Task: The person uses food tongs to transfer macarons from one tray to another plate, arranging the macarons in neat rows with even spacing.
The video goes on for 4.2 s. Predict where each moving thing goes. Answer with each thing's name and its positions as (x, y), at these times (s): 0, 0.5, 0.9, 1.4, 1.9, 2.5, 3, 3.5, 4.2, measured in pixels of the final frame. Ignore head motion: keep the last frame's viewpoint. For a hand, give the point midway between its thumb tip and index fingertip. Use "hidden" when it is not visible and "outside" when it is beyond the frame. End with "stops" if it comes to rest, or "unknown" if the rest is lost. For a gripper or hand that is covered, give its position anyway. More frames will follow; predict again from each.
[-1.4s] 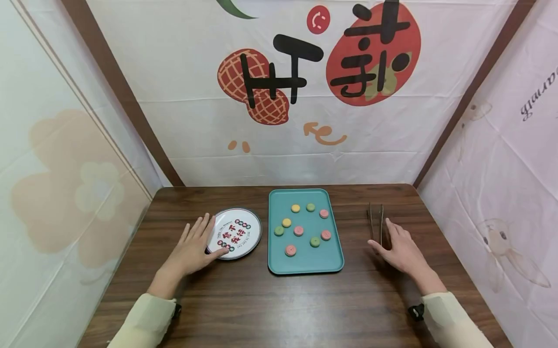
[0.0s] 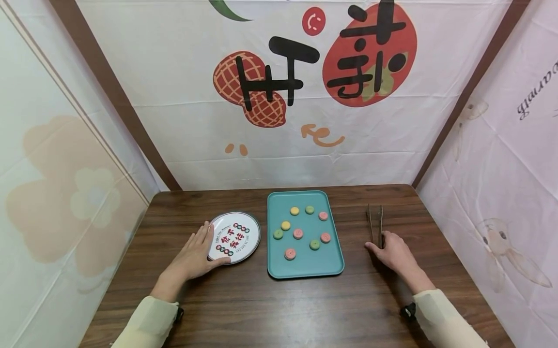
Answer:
metal food tongs: (377, 226) (377, 226) (377, 226) (378, 225) (376, 224) (372, 221) (361, 219) (348, 220) (334, 220)
right hand: (364, 240) (365, 240) (367, 239) (374, 239) (378, 235) (368, 229) (358, 227) (346, 228) (331, 226)

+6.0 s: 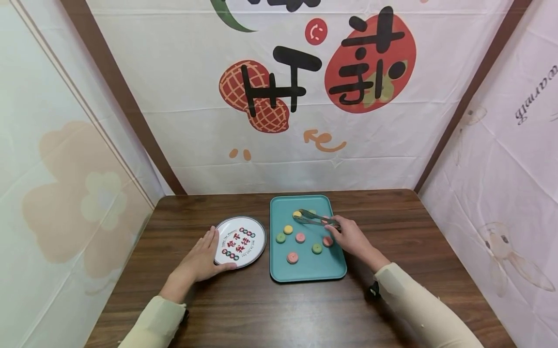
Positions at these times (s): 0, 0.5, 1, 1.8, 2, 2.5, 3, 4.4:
metal food tongs: (317, 219) (317, 219) (316, 219) (309, 220) (306, 221) (299, 222) (287, 223) (263, 226)
yellow macaron: (297, 215) (297, 213) (296, 214) (288, 215) (285, 216) (276, 218) (264, 220) (242, 227)
right hand: (315, 224) (313, 223) (312, 222) (308, 222) (304, 223) (297, 225) (285, 225) (261, 229)

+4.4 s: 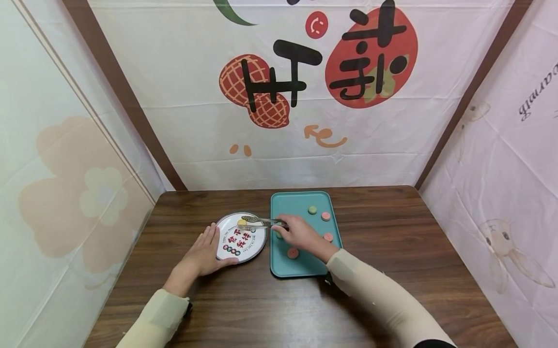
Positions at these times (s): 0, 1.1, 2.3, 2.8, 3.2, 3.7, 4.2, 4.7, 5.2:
metal food tongs: (263, 222) (256, 223) (265, 221) (281, 217) (294, 215) (306, 214) (316, 213) (326, 212) (332, 211)
right hand: (261, 225) (253, 223) (262, 223) (280, 219) (292, 219) (302, 219) (312, 217) (323, 217) (329, 216)

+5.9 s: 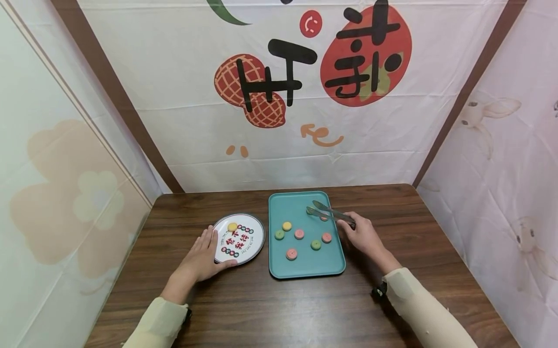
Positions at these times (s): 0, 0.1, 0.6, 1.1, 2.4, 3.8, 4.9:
metal food tongs: (331, 214) (331, 214) (330, 214) (330, 216) (328, 217) (312, 219) (289, 222)
green macaron: (310, 210) (310, 210) (310, 210) (311, 209) (308, 211) (289, 212) (266, 219)
right hand: (328, 219) (328, 219) (327, 220) (327, 220) (325, 221) (310, 220) (289, 225)

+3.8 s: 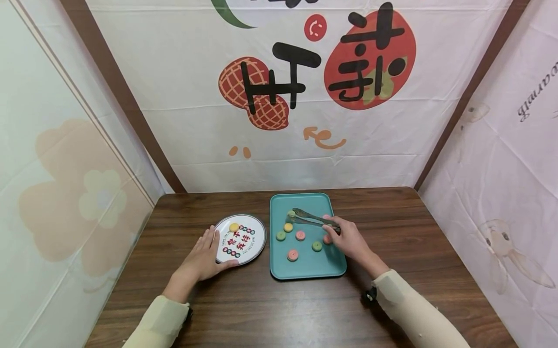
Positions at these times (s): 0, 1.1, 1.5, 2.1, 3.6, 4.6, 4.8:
metal food tongs: (314, 220) (291, 224) (283, 226) (274, 227) (266, 229) stops
green macaron: (291, 214) (268, 220) (260, 222) (252, 225) (244, 229) stops
right hand: (312, 222) (290, 227) (282, 230) (273, 232) (264, 232) stops

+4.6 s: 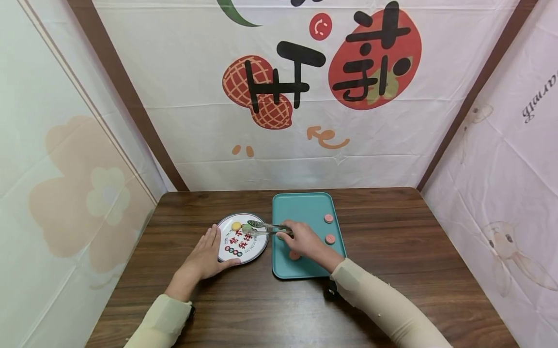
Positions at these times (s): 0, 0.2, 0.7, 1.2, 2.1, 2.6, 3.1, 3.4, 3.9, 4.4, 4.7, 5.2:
metal food tongs: (268, 228) (269, 227) (281, 223) (297, 221) (321, 219) (332, 219) (340, 219) (344, 220) (345, 222) (346, 224) stops
right hand: (266, 230) (268, 230) (279, 227) (295, 226) (317, 222) (327, 224) (336, 225) (340, 226) (343, 228) stops

